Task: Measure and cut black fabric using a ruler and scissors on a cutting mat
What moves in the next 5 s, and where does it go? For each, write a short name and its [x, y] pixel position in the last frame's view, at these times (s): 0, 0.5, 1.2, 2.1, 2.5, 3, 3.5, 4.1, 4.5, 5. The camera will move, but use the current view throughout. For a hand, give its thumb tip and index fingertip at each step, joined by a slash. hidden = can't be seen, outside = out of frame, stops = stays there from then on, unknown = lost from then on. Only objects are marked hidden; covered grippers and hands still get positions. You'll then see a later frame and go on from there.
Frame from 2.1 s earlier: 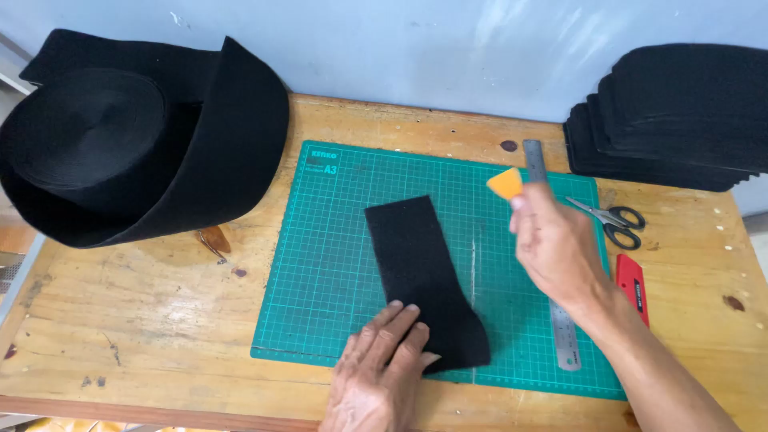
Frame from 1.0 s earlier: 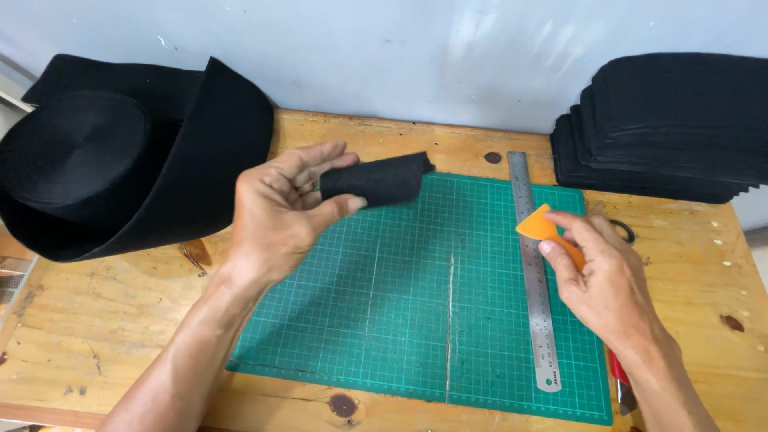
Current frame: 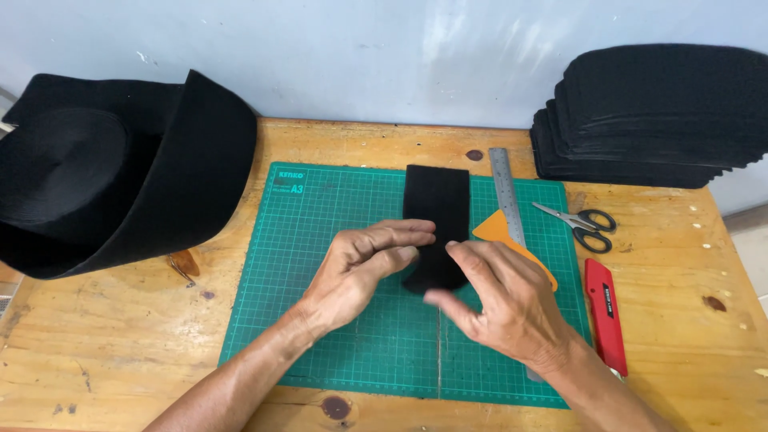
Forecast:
black fabric strip: [436, 228] [427, 237] [462, 221] [375, 218] [363, 218] [362, 219] [360, 221] [356, 211] [343, 214] [322, 165]
black-handled scissors: [577, 223] [577, 223] [577, 223] [576, 222] [597, 220] [586, 245] [679, 220] [602, 264] [445, 199] [434, 221]
red utility knife: [606, 318] [606, 318] [606, 318] [606, 318] [606, 318] [606, 318] [609, 227] [567, 277] stops
left hand: [410, 253]/[434, 241] [425, 254]/[422, 247] [452, 294]/[458, 294] [412, 234]/[408, 230] [402, 229]/[400, 218] [404, 232]/[404, 226] [404, 232]/[409, 233] [419, 231]/[405, 225] [413, 221]/[413, 221] [389, 177]/[392, 179]
right hand: [422, 295]/[450, 247] [396, 325]/[439, 247] [494, 240]/[489, 209] [602, 240]/[598, 220] [606, 243]/[615, 222] [589, 276]/[623, 240] [642, 257]/[719, 235] [582, 295]/[641, 273] [419, 227]/[447, 211] [422, 244]/[415, 256]

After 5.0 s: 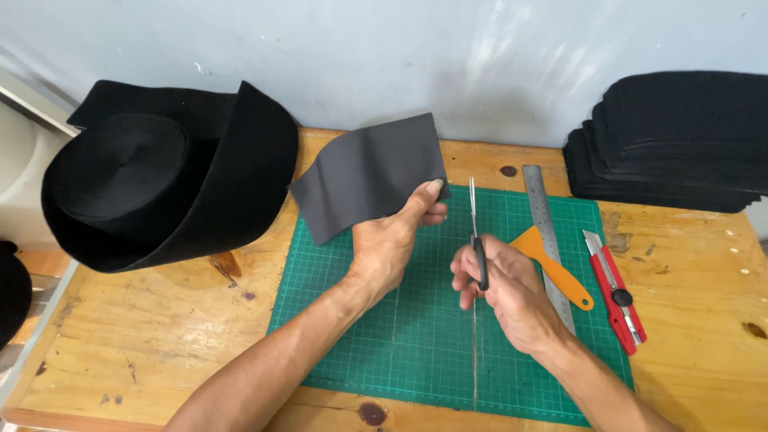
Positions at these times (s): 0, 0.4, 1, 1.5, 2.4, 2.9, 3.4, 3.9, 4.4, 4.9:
black fabric strip: [370, 175] [372, 168] [374, 175] [375, 177] [378, 184] [381, 190] [378, 188] [367, 185] [369, 183] [375, 185]
black-handled scissors: [476, 234] [466, 244] [461, 247] stops
left hand: [435, 189]/[435, 191] [434, 180]/[435, 183] [438, 186]/[438, 189] [439, 189]/[440, 190] [448, 197]/[448, 201] [450, 202]/[448, 208] [447, 200]/[448, 206] [437, 192]/[440, 195] [439, 193]/[440, 195] [442, 196]/[444, 197]
right hand: [464, 255]/[454, 267] [464, 261]/[462, 288] [455, 268]/[458, 289] [451, 274]/[459, 290] [455, 271]/[466, 288] [456, 265]/[462, 289] [453, 273]/[467, 289] [462, 267]/[462, 291] [455, 277]/[466, 291] [454, 269]/[458, 290]

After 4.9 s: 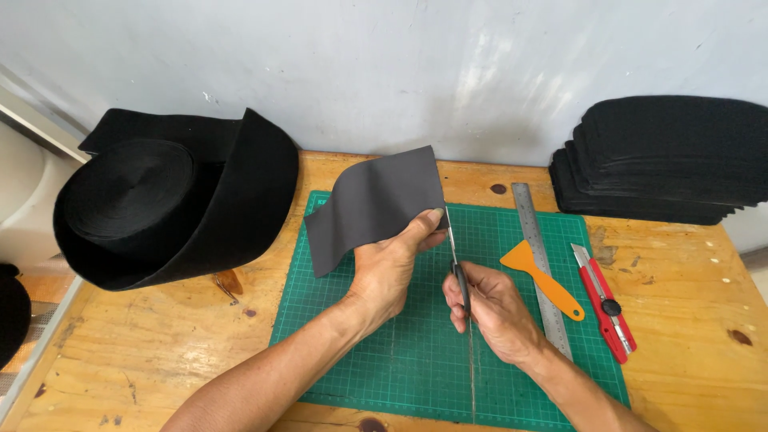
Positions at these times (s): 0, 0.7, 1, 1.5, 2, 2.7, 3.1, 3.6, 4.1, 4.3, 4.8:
black fabric strip: [373, 203] [378, 211] [380, 214] [380, 217] [388, 240] [392, 251] [377, 292] [358, 269] [359, 270] [360, 273] [362, 275]
black-handled scissors: [456, 262] [460, 258] [461, 258] [460, 257] [497, 229] [494, 231] [469, 245] [464, 263] [452, 271] stops
left hand: [436, 212]/[438, 213] [445, 223]/[444, 227] [447, 225]/[445, 231] [449, 228]/[446, 233] [466, 253]/[454, 259] [449, 237]/[440, 196] [436, 260]/[421, 256] [416, 232]/[405, 226] [413, 225]/[407, 222] [417, 227]/[411, 225] [418, 228]/[414, 228]
right hand: [450, 282]/[454, 302] [450, 284]/[461, 298] [450, 283]/[461, 298] [451, 276]/[457, 297] [477, 250]/[491, 240] [474, 253]/[496, 239] [449, 276]/[472, 252] [459, 280]/[461, 303] [451, 293]/[456, 314] stops

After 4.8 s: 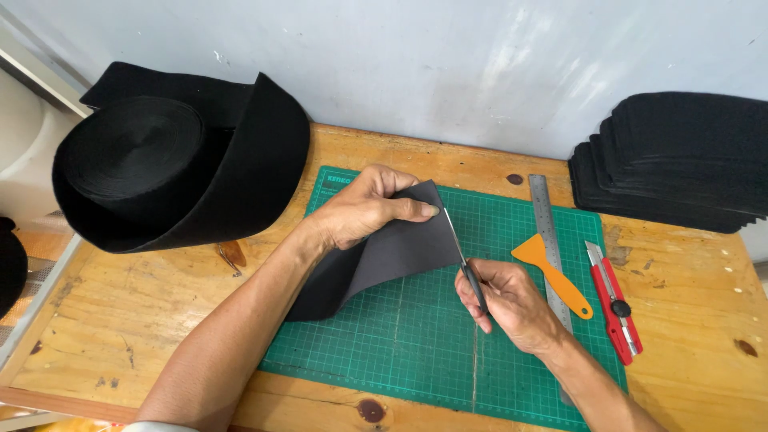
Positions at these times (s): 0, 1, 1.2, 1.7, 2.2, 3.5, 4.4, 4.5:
black fabric strip: [372, 257] [376, 265] [376, 265] [379, 267] [378, 269] [376, 265] [380, 271] [379, 271]
left hand: [435, 212]/[430, 212] [441, 212]/[405, 220] [440, 215]/[404, 222] [443, 219]/[424, 233] [446, 217]/[421, 232] [434, 209]/[432, 219] [442, 216]/[439, 231] [440, 216]/[436, 230]
right hand: [457, 283]/[465, 303] [465, 280]/[481, 304] [465, 276]/[477, 307] [464, 279]/[467, 303] stops

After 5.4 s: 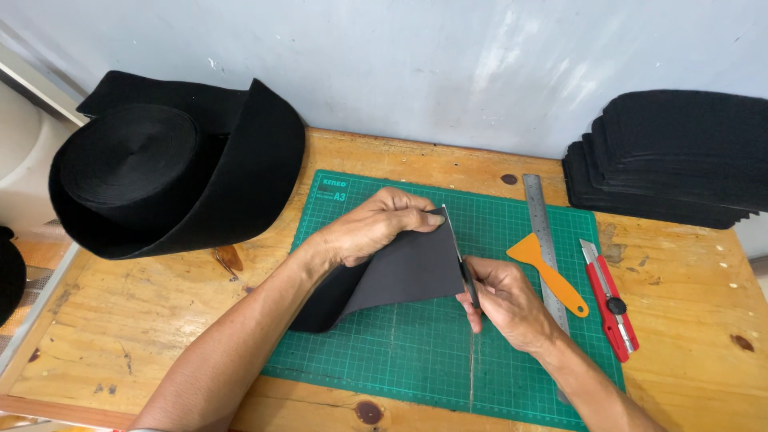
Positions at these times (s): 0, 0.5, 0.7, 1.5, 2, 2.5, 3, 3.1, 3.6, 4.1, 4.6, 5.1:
black fabric strip: [376, 275] [375, 274] [373, 270] [379, 281] [363, 252] [362, 248] [368, 252] [374, 259] [431, 266] [452, 232] [409, 171] [407, 164]
black-handled scissors: [460, 258] [464, 260] [463, 254] [478, 247] [480, 248] [464, 263] [463, 256] [487, 238] [543, 211] [510, 218] [492, 237] [478, 245]
left hand: [436, 221]/[430, 238] [432, 219]/[426, 235] [429, 217]/[426, 228] [444, 230]/[444, 226] [420, 221]/[418, 181] [419, 212]/[411, 176] [426, 217]/[419, 184] [431, 220]/[423, 188] [447, 291]/[447, 259] [475, 250]/[466, 226] [440, 207]/[433, 184] [438, 205]/[430, 178]
right hand: [452, 281]/[462, 303] [458, 286]/[461, 299] [453, 277]/[461, 299] [459, 264]/[465, 269] [474, 268]/[479, 286] [459, 285]/[472, 303] [453, 278]/[468, 298] [467, 259]/[466, 270] [517, 227]/[533, 218] [487, 242]/[509, 227] [485, 254]/[479, 276] [471, 264]/[472, 286]

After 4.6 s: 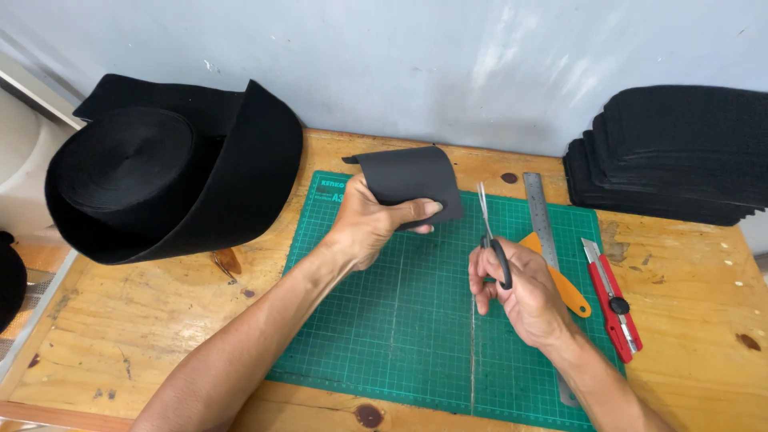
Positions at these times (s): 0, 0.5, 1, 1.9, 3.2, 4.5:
black fabric strip: [406, 170] [404, 163] [406, 169] [414, 178] [422, 179] [435, 201]
black-handled scissors: [491, 236] [477, 244] [474, 247] [477, 246] [479, 246] [508, 228]
left hand: [438, 206]/[430, 183] [436, 204]/[428, 178] [440, 208]/[431, 182] [449, 219]/[441, 193] [452, 220]/[440, 192] [455, 217]/[444, 198]
right hand: [484, 253]/[478, 276] [470, 263]/[471, 285] [463, 266]/[470, 285] [465, 264]/[470, 285] [469, 265]/[474, 286] [482, 252]/[495, 243]

